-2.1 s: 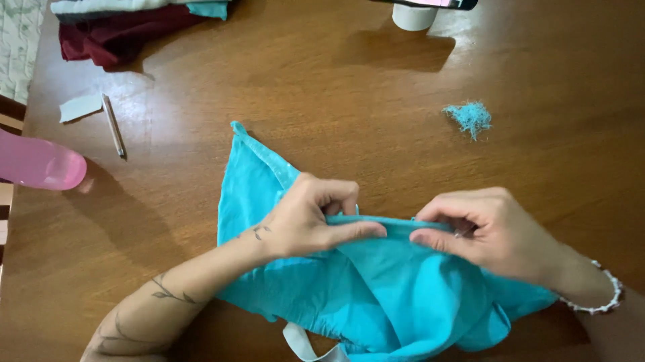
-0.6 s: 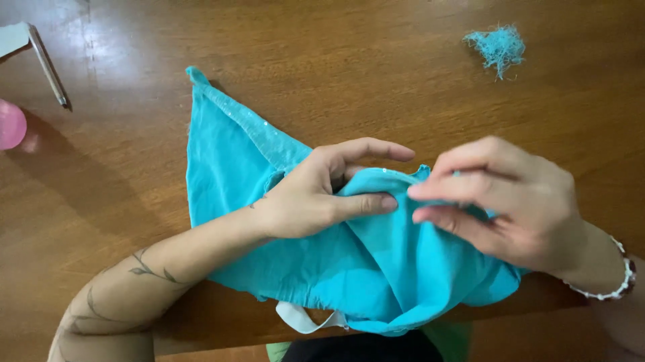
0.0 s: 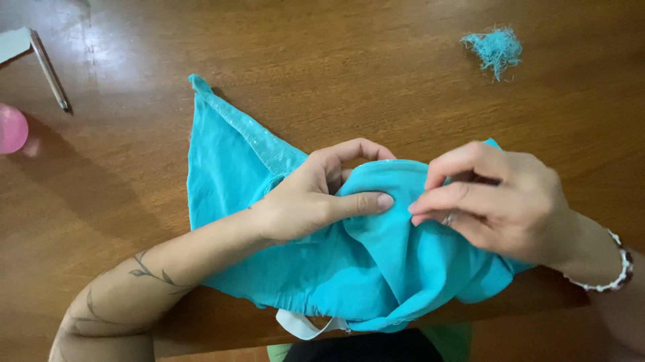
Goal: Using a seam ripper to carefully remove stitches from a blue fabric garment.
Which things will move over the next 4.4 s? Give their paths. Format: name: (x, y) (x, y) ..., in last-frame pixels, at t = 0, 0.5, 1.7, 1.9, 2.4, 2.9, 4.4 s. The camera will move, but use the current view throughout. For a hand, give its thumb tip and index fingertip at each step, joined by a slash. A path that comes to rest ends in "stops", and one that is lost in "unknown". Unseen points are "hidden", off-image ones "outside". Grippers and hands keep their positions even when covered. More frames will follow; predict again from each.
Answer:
turquoise fabric garment: (363, 246) (367, 247) (356, 259) (358, 247) (355, 230) (335, 219) (334, 225)
red and clear seam ripper: hidden hidden (431, 185) (455, 175) (514, 149) hidden (476, 165)
left hand: (389, 202)/(397, 170) (395, 209)/(391, 190) (386, 211)/(389, 199) (365, 187)/(365, 183) (344, 148)/(364, 159) (359, 170)/(387, 153) (359, 173)/(367, 182)
right hand: (424, 209)/(414, 210) (545, 21)/(542, 41) (387, 210)/(385, 181) (433, 169)/(439, 176) (473, 150)/(478, 164) (384, 210)/(392, 156) (500, 180)/(458, 180)

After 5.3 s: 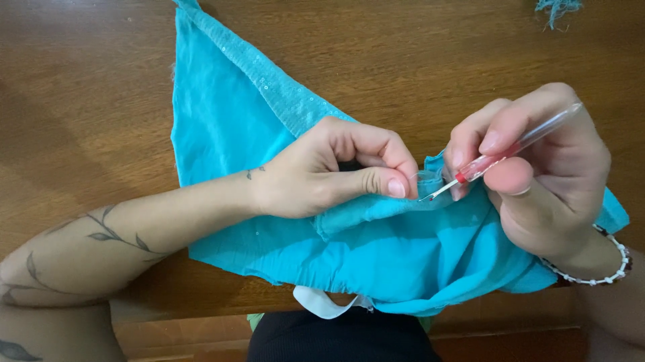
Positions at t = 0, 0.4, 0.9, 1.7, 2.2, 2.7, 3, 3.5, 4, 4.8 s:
red and clear seam ripper: (501, 154) (491, 154) (466, 144) (455, 161) (464, 161) hidden hidden hidden hidden hidden
left hand: (405, 187)/(413, 191) (404, 189)/(415, 192) (405, 190)/(412, 193) (405, 190)/(409, 196) (405, 173)/(409, 178) (409, 176)/(416, 181) (413, 186)/(419, 181) (415, 199)/(419, 194) (411, 188)/(409, 175) (401, 183)/(398, 148)
right hand: (505, 173)/(498, 143) (491, 174)/(484, 145) (467, 153)/(452, 141) (446, 179)/(439, 165) (471, 148)/(451, 163) (414, 187)/(425, 178) (433, 171)/(449, 181) (557, 33)/(556, 48) outside (448, 190)/(448, 186)

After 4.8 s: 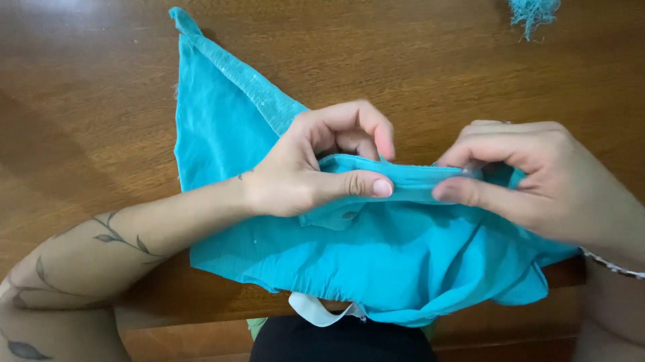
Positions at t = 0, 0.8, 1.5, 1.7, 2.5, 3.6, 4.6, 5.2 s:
turquoise fabric garment: (373, 226) (355, 218) (356, 217) (355, 218) (356, 221) (358, 218) (357, 219) (361, 224)
red and clear seam ripper: hidden hidden (487, 152) (483, 151) (448, 147) (478, 139) (452, 142) (446, 156)
left hand: (388, 190)/(385, 157) (392, 184)/(391, 156) (394, 190)/(405, 160) (392, 191)/(405, 161) (394, 192)/(411, 166) (394, 185)/(408, 160) (394, 180)/(410, 162) (395, 191)/(412, 174)
right hand: (437, 196)/(438, 193) (524, 125)/(480, 124) (482, 168)/(483, 143) (477, 168)/(481, 140) (458, 134)/(439, 143) (481, 143)/(480, 128) (456, 138)/(447, 135) (449, 128)/(441, 157)

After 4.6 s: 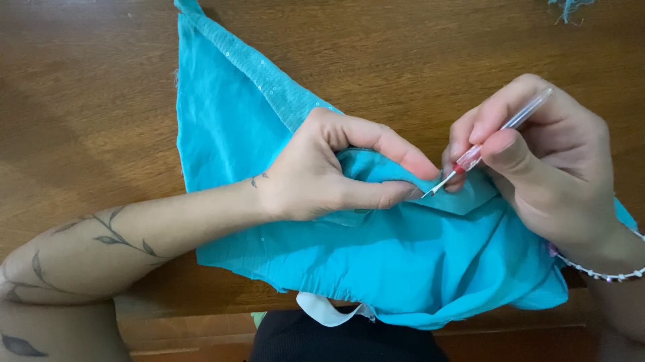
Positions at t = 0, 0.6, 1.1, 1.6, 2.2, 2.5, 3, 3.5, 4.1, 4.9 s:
red and clear seam ripper: (482, 149) (473, 164) (478, 161) (489, 162) (592, 160) (595, 163) (529, 152) (514, 149) (504, 149) (481, 146)
left hand: (415, 191)/(433, 170) (415, 201)/(434, 182) (418, 200)/(435, 185) (417, 200)/(433, 182) (422, 182)/(426, 158) (423, 194)/(449, 168) (425, 205)/(452, 169) (422, 208)/(449, 174) (422, 207)/(448, 175) (422, 204)/(445, 178)
right hand: (488, 146)/(475, 140) (480, 134)/(466, 164) (480, 136)/(466, 162) (489, 137)/(475, 167) (604, 116)/(569, 149) (635, 139)/(584, 141) (484, 171)/(572, 103) (473, 173)/(553, 95) (465, 174)/(539, 95) (458, 177)/(496, 100)

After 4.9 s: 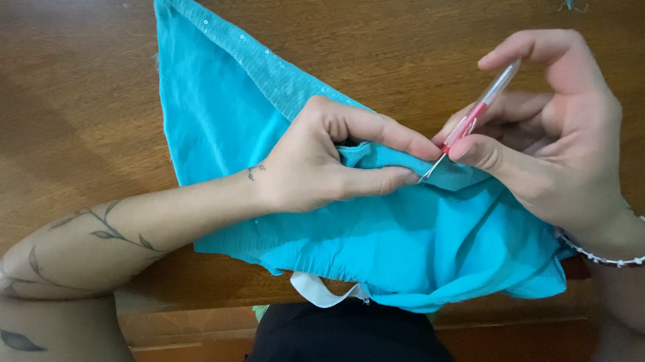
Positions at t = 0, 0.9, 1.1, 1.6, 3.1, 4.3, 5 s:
turquoise fabric garment: (371, 219) (369, 212) (374, 213) (376, 214) (390, 221) (378, 218) (377, 219)
red and clear seam ripper: (474, 118) hidden hidden hidden hidden (533, 116) (524, 119)
left hand: (413, 179)/(436, 151) (408, 145)/(427, 119) (403, 126)/(429, 112) (411, 168)/(431, 123) (410, 151)/(425, 114) (409, 174)/(419, 138) (409, 176)/(421, 140)
right hand: (451, 152)/(486, 68) (545, 164)/(522, 146) (411, 163)/(438, 140) (434, 164)/(442, 158) outside (500, 134)/(575, 80) (493, 137)/(564, 84)

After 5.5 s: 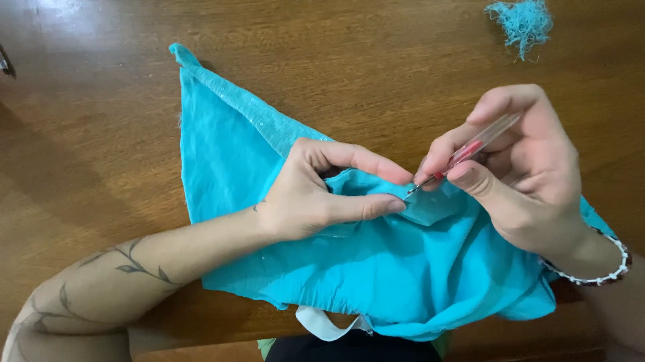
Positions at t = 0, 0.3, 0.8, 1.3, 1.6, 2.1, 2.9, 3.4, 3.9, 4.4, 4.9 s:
red and clear seam ripper: (467, 152) (470, 154) (476, 155) (477, 152) (468, 152) (463, 152) (497, 148) (484, 151) (479, 156) (474, 152) (458, 152)
left hand: (397, 209)/(405, 178) (393, 200)/(401, 169) (394, 199)/(402, 170) (395, 201)/(403, 172) (394, 201)/(403, 172) (397, 201)/(404, 175) (391, 184)/(387, 161) (396, 206)/(413, 168) stops
right hand: (454, 168)/(477, 128) (467, 170)/(472, 118) (462, 169)/(503, 118) (461, 168)/(491, 116) (460, 169)/(470, 117) (471, 161)/(454, 116) (475, 176)/(507, 93) (450, 178)/(531, 104) (444, 176)/(524, 109) (438, 173)/(512, 107) (432, 174)/(472, 107)

